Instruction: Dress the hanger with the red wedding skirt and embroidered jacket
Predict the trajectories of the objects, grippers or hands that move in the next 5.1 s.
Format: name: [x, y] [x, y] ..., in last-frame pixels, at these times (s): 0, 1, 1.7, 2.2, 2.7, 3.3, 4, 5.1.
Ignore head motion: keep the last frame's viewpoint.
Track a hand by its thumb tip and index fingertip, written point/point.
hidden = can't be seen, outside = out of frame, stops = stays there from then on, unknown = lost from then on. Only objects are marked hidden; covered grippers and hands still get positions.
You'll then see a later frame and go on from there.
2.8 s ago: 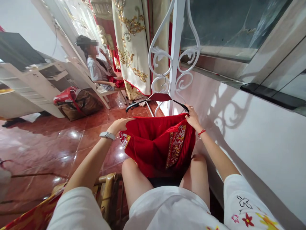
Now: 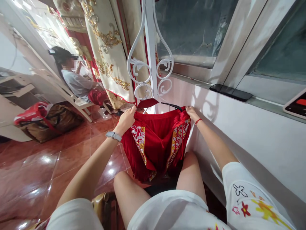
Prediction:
red embroidered wedding skirt: [156, 142] [158, 135] [152, 136] [152, 136] [152, 135] [153, 136] [153, 136] [150, 135]
left hand: [131, 117]/[136, 111] [128, 119]/[133, 112] [132, 119]/[136, 112] [143, 129]/[138, 118] [152, 159]/[150, 153] [156, 158]/[158, 157] [155, 158]/[158, 158] [152, 152]/[154, 150]
right hand: [185, 107]/[185, 110] [182, 95]/[179, 97] [168, 109]/[163, 101] [157, 130]/[152, 122] [155, 146]/[154, 145] [160, 154]/[158, 155] [155, 156]/[155, 156] [153, 132]/[153, 134]

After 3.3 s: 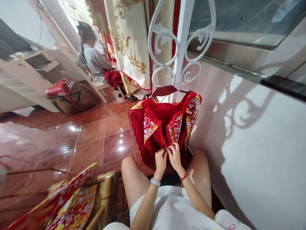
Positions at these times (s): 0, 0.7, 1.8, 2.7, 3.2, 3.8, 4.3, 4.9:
left hand: [165, 152]/[167, 152] [164, 152]/[166, 152] [162, 146]/[164, 145] [161, 131]/[163, 130] [154, 143]/[156, 143] [142, 108]/[145, 110] [144, 108]/[134, 105] [150, 100]/[150, 102]
right hand: [169, 150]/[167, 150] [165, 151]/[164, 152] [166, 127]/[166, 129] [173, 137]/[176, 133] [159, 124]/[162, 129] [160, 132]/[161, 135] [169, 130]/[168, 131] [168, 133]/[168, 133]

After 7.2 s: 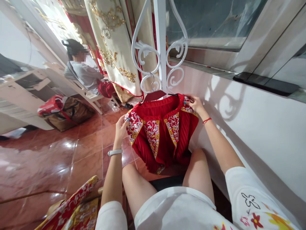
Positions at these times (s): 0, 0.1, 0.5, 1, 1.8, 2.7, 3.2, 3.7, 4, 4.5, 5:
red embroidered wedding skirt: [162, 133] [161, 132] [160, 134] [161, 133] [160, 133] [155, 136] [155, 139] [156, 139] [157, 137] [159, 137] [159, 136]
left hand: [129, 120]/[128, 115] [128, 119]/[128, 116] [123, 117]/[127, 117] [133, 115]/[132, 108] [167, 135]/[166, 136] [170, 152]/[170, 158] [172, 155]/[176, 157] [171, 158]/[175, 156] [159, 148]/[159, 152] [163, 126]/[160, 124] [155, 124]/[156, 124]
right hand: [183, 102]/[182, 95] [185, 101]/[183, 97] [186, 100]/[183, 100] [181, 101]/[177, 97] [173, 140]/[170, 137] [160, 113]/[158, 114] [151, 125]/[158, 126] [150, 112]/[152, 113] [150, 117]/[156, 117] [150, 117]/[154, 118] [153, 121]/[156, 121]

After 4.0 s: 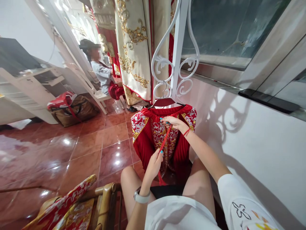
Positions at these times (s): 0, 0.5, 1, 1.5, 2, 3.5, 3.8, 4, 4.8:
red embroidered wedding skirt: [163, 141] [164, 141] [165, 140] [167, 139] [168, 138] [168, 137] [167, 138] stops
left hand: [164, 152]/[163, 156] [169, 131]/[166, 129] [161, 128]/[162, 128] [162, 120]/[167, 116] [167, 117]/[167, 120] [136, 119]/[133, 114] [124, 124]/[117, 118] [121, 122]/[112, 118] [120, 98]/[117, 95]
right hand: [158, 121]/[163, 122] [157, 121]/[162, 122] [160, 125]/[163, 125] [163, 122]/[166, 124] [165, 116]/[167, 118] [168, 122]/[166, 126] unknown

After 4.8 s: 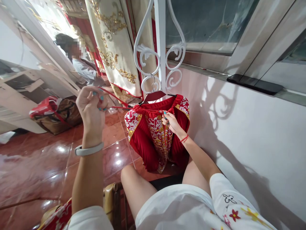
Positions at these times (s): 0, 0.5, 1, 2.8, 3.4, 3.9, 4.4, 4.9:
left hand: [103, 97]/[98, 94] [97, 108]/[85, 105] [94, 110]/[85, 106] [148, 111]/[145, 117] [155, 123]/[157, 121] [155, 113]/[156, 106] [159, 111]/[163, 106] [152, 110]/[155, 111]
right hand: [162, 113]/[161, 114] [161, 115]/[160, 116] [167, 118]/[166, 119] [170, 106]/[168, 105] [174, 116]/[171, 115] [159, 106]/[158, 109] [158, 111]/[156, 113] [165, 107]/[162, 110]

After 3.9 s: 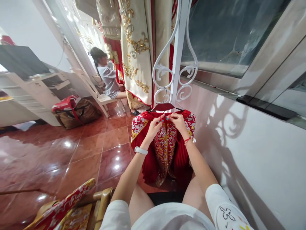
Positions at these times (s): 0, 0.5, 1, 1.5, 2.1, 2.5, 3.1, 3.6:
left hand: [163, 122]/[164, 115] [166, 121]/[171, 117] [160, 119]/[163, 120] [161, 131]/[162, 122] [165, 132]/[163, 121] [163, 126]/[163, 124] [143, 115]/[143, 115] [143, 115]/[141, 121]
right hand: [167, 116]/[166, 118] [166, 121]/[164, 122] [173, 117]/[170, 120] [176, 121]/[174, 123] [176, 121]/[174, 123] [178, 120]/[176, 123] [189, 117]/[188, 111] [189, 113]/[188, 113]

